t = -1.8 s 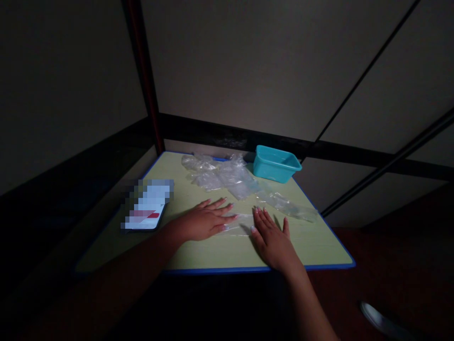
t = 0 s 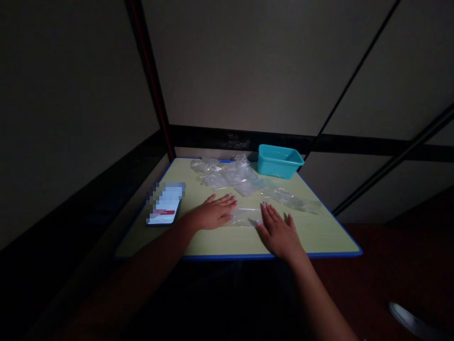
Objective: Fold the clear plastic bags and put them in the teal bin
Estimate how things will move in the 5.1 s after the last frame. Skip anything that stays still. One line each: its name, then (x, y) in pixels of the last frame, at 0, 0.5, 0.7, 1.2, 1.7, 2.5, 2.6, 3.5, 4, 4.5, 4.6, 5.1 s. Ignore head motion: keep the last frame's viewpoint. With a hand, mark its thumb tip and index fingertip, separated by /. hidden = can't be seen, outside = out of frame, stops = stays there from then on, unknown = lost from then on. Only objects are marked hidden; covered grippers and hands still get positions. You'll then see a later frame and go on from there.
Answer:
clear plastic bag: (241, 217) (243, 215) (238, 216) (234, 217) (232, 216) (240, 217) (240, 218) (238, 215) (238, 216) (242, 216) stops
left hand: (232, 217)/(239, 204) (255, 215)/(253, 198) (281, 225)/(270, 207) (276, 220)/(262, 205) (267, 223)/(252, 206) unknown

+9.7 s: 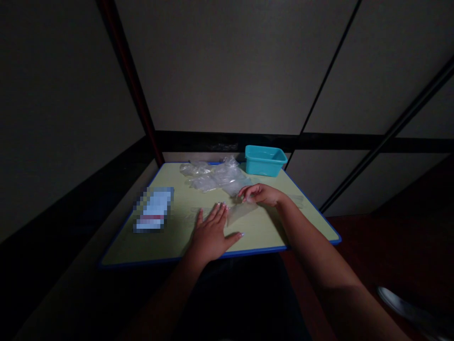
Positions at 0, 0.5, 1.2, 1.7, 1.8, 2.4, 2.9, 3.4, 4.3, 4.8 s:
clear plastic bag: (231, 212) (226, 208) (216, 207) (219, 208) (219, 208) (217, 213) (212, 217) (209, 217) (205, 220) (205, 219)
right hand: (249, 202)/(246, 202) (238, 196)/(238, 195) (218, 197)/(219, 195) (220, 198)/(220, 197) (221, 198)/(221, 197) (216, 201)/(216, 200) (207, 209)/(208, 208) (202, 213)/(202, 210) (202, 212)/(198, 210) (203, 209)/(196, 209)

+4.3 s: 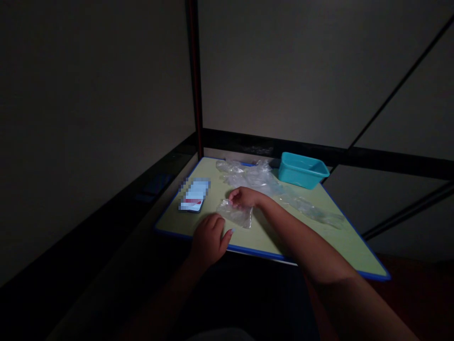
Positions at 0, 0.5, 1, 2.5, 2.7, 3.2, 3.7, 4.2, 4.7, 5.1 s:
left hand: (228, 229)/(227, 228) (229, 226)/(226, 218) (232, 225)/(229, 210) stops
right hand: (233, 207)/(230, 204) (234, 205)/(228, 203) (232, 204)/(228, 203) (244, 206)/(233, 198) (244, 206)/(234, 200) (245, 205)/(236, 201) (255, 191)/(252, 189) (246, 237)/(239, 215) (250, 239)/(243, 219) (250, 243)/(242, 221)

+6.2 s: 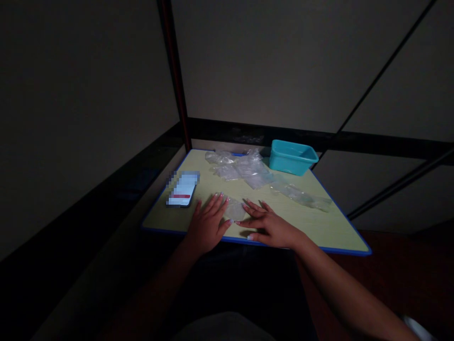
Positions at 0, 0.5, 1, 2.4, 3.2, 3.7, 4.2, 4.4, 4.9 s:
clear plastic bag: (232, 208) (235, 207) (239, 209) (237, 208) (241, 212) (244, 211) (237, 211) (243, 211) (239, 210)
left hand: (229, 220)/(230, 201) (264, 234)/(260, 211) (255, 224)/(251, 204) (229, 208)/(228, 193) (236, 216)/(239, 197) (249, 226)/(252, 207) (227, 214)/(228, 196) (231, 215)/(234, 197) (233, 214)/(235, 198)
right hand: (249, 240)/(237, 224) (260, 244)/(247, 229) (261, 245)/(250, 230) (252, 243)/(242, 217) (260, 238)/(251, 211) (251, 252)/(247, 222) (250, 254)/(247, 220) (253, 235)/(256, 208) (245, 218)/(248, 200)

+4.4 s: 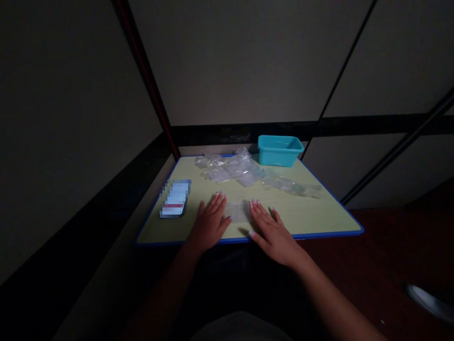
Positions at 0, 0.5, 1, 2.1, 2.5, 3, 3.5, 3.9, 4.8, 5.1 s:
left hand: (226, 216)/(226, 198) (227, 215)/(227, 199) (257, 227)/(249, 202) (242, 228)/(238, 201) (241, 221)/(241, 204) (236, 213)/(241, 204) stops
right hand: (249, 232)/(248, 206) (239, 217)/(241, 199) (246, 220)/(242, 202) (242, 217)/(242, 200) (257, 224)/(253, 210) (250, 240)/(246, 225) (246, 239)/(244, 223) (245, 238)/(243, 224) (240, 238)/(245, 222) (240, 239)/(246, 222)

